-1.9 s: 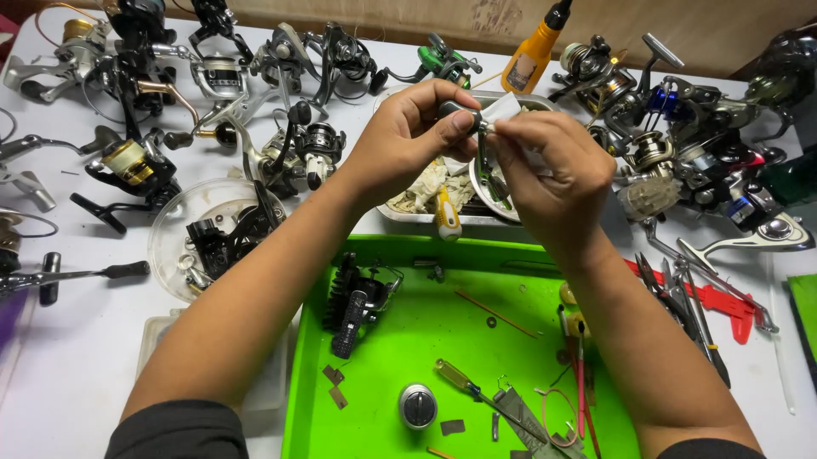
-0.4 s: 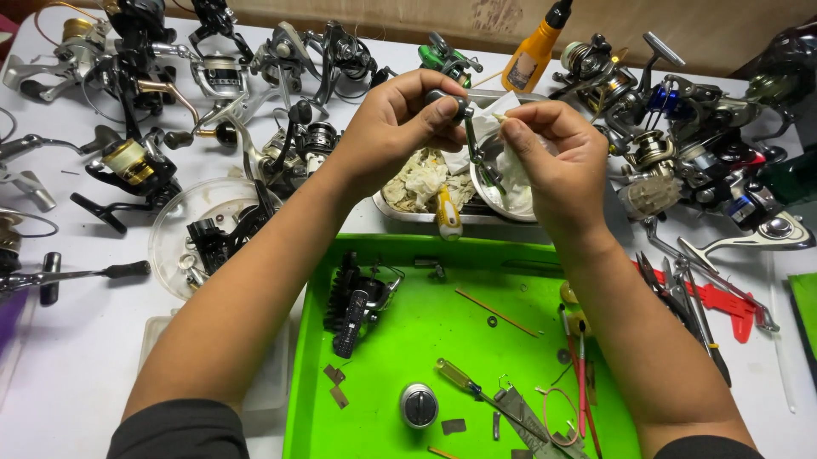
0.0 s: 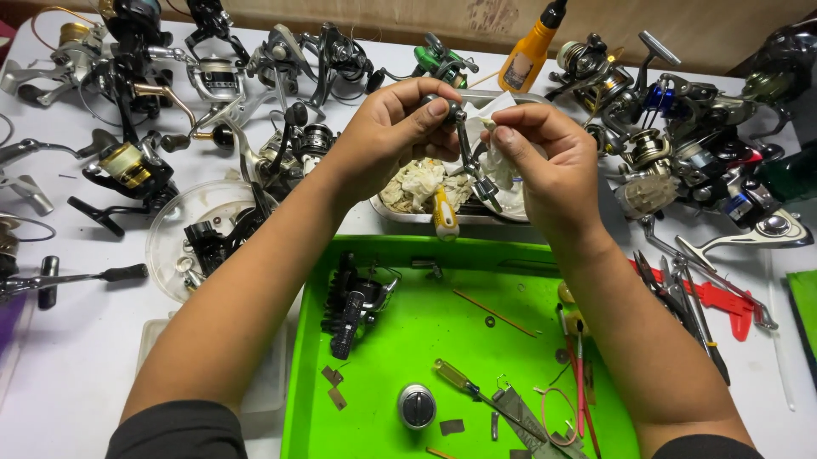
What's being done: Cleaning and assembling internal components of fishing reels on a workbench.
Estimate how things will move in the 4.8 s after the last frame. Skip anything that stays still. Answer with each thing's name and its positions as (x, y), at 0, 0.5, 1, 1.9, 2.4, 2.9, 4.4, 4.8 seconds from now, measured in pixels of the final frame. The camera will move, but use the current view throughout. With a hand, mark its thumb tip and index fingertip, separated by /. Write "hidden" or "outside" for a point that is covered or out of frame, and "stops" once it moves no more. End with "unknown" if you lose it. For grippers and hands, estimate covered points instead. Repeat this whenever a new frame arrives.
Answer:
metal reel crank handle with dark knob: (465, 144) (464, 150) (466, 156) (466, 161) (473, 160) (480, 149) (482, 134) (474, 142)
crumpled white wiping tissue: (503, 166) (499, 164) (515, 154) (516, 169) (515, 168) (521, 162) (464, 146) (469, 149)
left hand: (444, 108)/(459, 105) (442, 110)/(463, 108) (445, 110)/(466, 109) (449, 114)/(472, 116) (456, 116)/(475, 114) (475, 128)/(482, 113) (474, 137)/(482, 117) (472, 130)/(473, 136)
right hand: (498, 133)/(499, 121) (494, 141)/(497, 123) (485, 136)/(491, 131) (483, 148)/(488, 151) (486, 143)/(489, 147) (494, 136)/(498, 137) (490, 137)/(500, 90) (477, 139)/(491, 98)

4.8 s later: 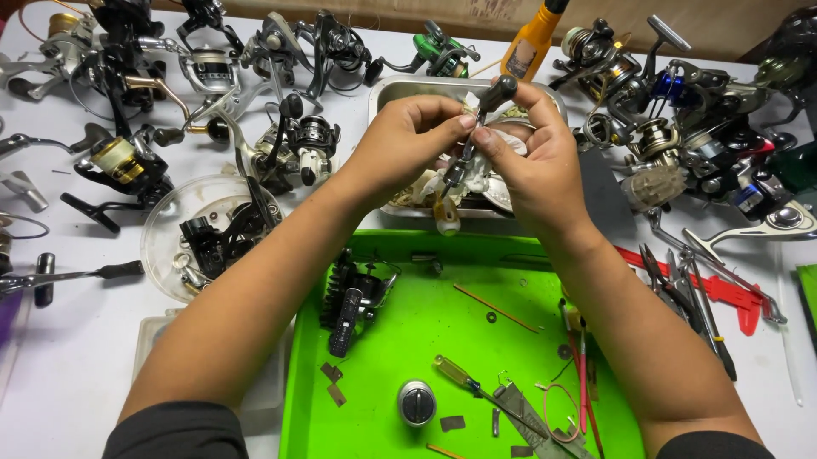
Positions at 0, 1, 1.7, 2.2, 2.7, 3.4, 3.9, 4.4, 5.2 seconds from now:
metal reel crank handle with dark knob: (475, 134) (460, 120) (430, 122) (446, 107) (444, 141) (441, 191) (434, 198) stops
crumpled white wiping tissue: (470, 140) (456, 150) (420, 159) (420, 145) (400, 135) stops
thin wooden stick: (495, 309) (495, 309) (495, 309) (495, 309) (491, 305) (567, 142) (504, 154) (497, 170) (477, 191)
left hand: (472, 121)/(474, 128) (445, 131)/(458, 117) (428, 128)/(429, 120) (431, 111)/(411, 112) unknown
right hand: (477, 130)/(493, 87) (499, 126)/(493, 105) (511, 107)/(521, 74) (508, 232)/(511, 221) (524, 320)/(533, 326) (514, 180)/(522, 172) (469, 175)/(473, 168) (465, 182)/(465, 177) (461, 195)/(455, 196)

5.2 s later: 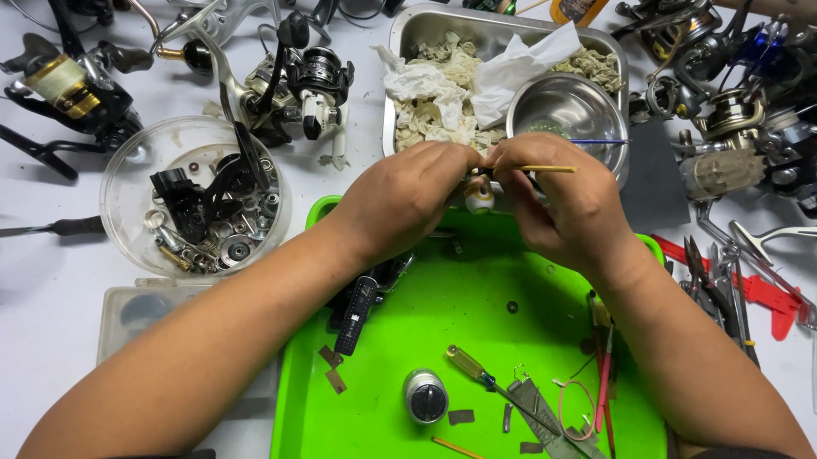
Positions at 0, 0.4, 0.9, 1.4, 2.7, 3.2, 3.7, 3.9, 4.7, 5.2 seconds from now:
metal reel crank handle with dark knob: (475, 172) (469, 173) (459, 159) (461, 152) (463, 164) (464, 168) (469, 170) (469, 171) (486, 174) (487, 173)
thin wooden stick: (530, 168) (540, 191) (537, 213) (556, 216) (532, 175) (536, 153) (540, 151) (556, 145) (549, 137) (546, 136)
left hand: (455, 180)/(475, 166) (437, 186)/(468, 166) (465, 176)/(466, 156) (464, 166)/(457, 148) (459, 176)/(463, 158) (455, 179)/(466, 159) (459, 181)/(469, 166) (461, 180)/(470, 165) (461, 166)/(472, 170) (461, 163)/(472, 169)
right hand: (508, 170)/(502, 172) (508, 182)/(502, 183) (509, 199)/(497, 192) (503, 184)/(509, 189) (494, 167)/(487, 177) (495, 158)/(495, 163) (500, 156)/(499, 162) (508, 155)/(511, 159) (501, 151)/(500, 153) (503, 152)/(502, 155)

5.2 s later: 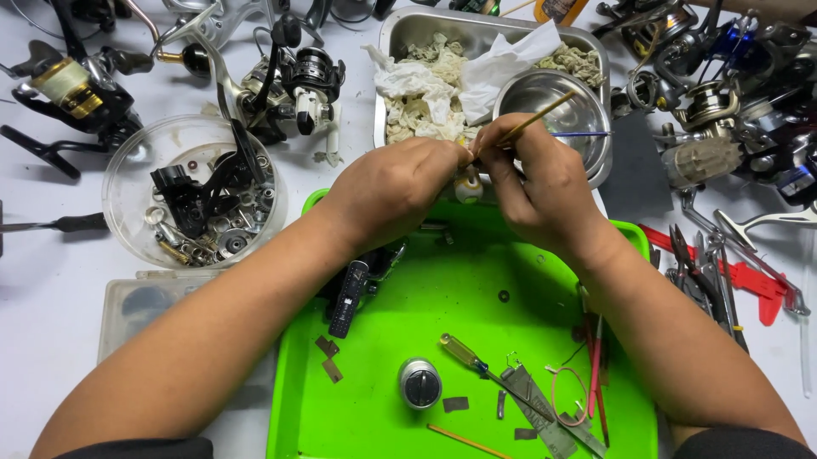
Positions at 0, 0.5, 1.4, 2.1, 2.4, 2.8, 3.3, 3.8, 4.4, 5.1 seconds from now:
metal reel crank handle with dark knob: (472, 162) (476, 161) (456, 159) stops
thin wooden stick: (526, 124) (535, 124) (520, 162) (534, 160) (525, 166) (521, 151) stops
right hand: (488, 142)/(486, 144) (491, 143)/(490, 144) (482, 157)/(475, 169) stops

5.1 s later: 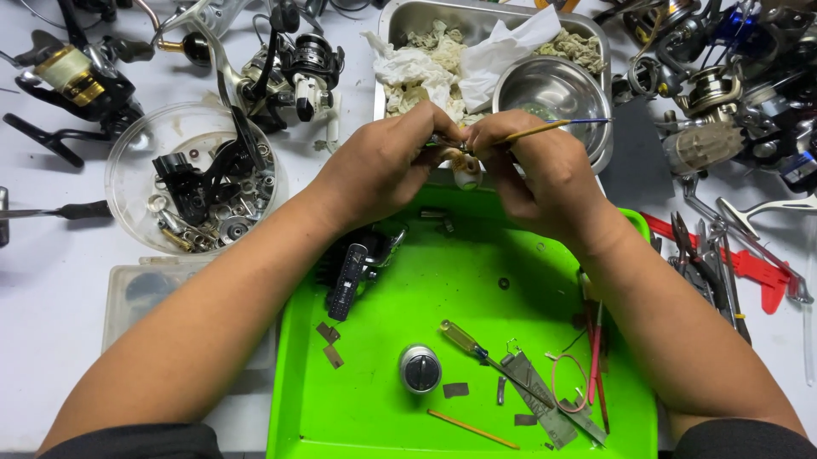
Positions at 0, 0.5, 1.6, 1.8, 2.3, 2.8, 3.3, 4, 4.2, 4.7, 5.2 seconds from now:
metal reel crank handle with dark knob: (449, 144) (450, 145) (406, 79) (406, 81) (411, 83) (431, 99) (500, 68) (515, 70) (521, 73) (532, 89) (532, 92)
thin wooden stick: (517, 135) (513, 136) outside (441, 33) outside hidden hidden hidden hidden (489, 29) (489, 29)
small blue paintbrush: (573, 121) (573, 121) (573, 121) (573, 121) (573, 121) (573, 121) (561, 126) (636, 103) (664, 91) (625, 100) (629, 104)
left hand: (446, 154)/(449, 137) (446, 153)/(449, 136) (399, 89)/(398, 70) (398, 90)/(397, 71) (402, 95)/(401, 75) (424, 120)/(428, 91) (495, 84)/(513, 47) (515, 80)/(533, 45) (519, 85)/(537, 53) (527, 99)/(547, 77) (526, 104)/(543, 86)
right hand: (480, 141)/(474, 148) (480, 141)/(476, 153) (456, 65)/(447, 39) (463, 72)/(428, 53) (449, 15)/(444, 18) (498, 41)/(510, 52) (574, 123)/(589, 133) (636, 119)/(641, 118) (648, 124)/(655, 113) (594, 131)/(595, 133) (583, 137)/(586, 138)

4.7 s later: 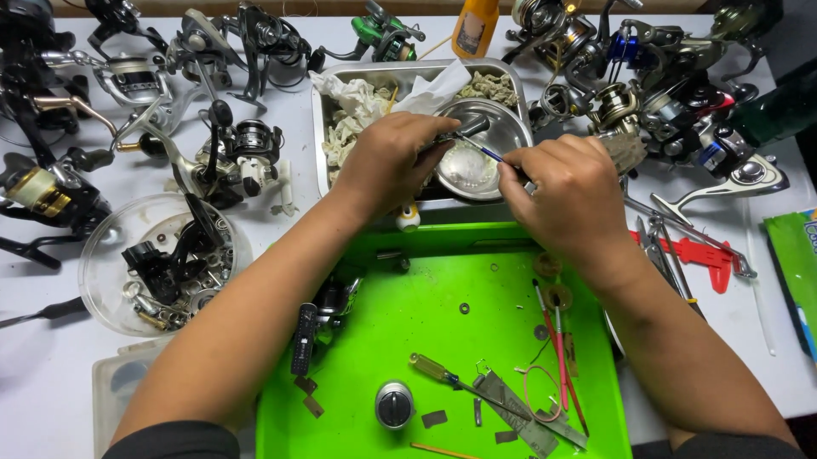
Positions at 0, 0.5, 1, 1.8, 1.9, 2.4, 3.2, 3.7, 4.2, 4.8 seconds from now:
metal reel crank handle with dark knob: (449, 134) (451, 136) (452, 140) (446, 136) (450, 136) (454, 138) (461, 154) (472, 151) (491, 128) (492, 145)
left hand: (449, 142)/(460, 123) (449, 146)/(458, 131) (447, 149)/(457, 133) (441, 141)/(450, 122) (447, 145)/(456, 125) (442, 131)/(446, 106) (455, 120)/(444, 124) (471, 125)/(463, 107) (471, 137)/(467, 109) (477, 158)/(483, 134)
right hand: (508, 163)/(509, 164) (500, 169)/(503, 170) (502, 175)/(506, 177) (502, 156)/(497, 121) (494, 156)/(485, 122) (495, 159)/(490, 137) (496, 189)/(500, 165) (500, 188)/(504, 175) (520, 136)/(530, 126) (518, 150)/(528, 128)

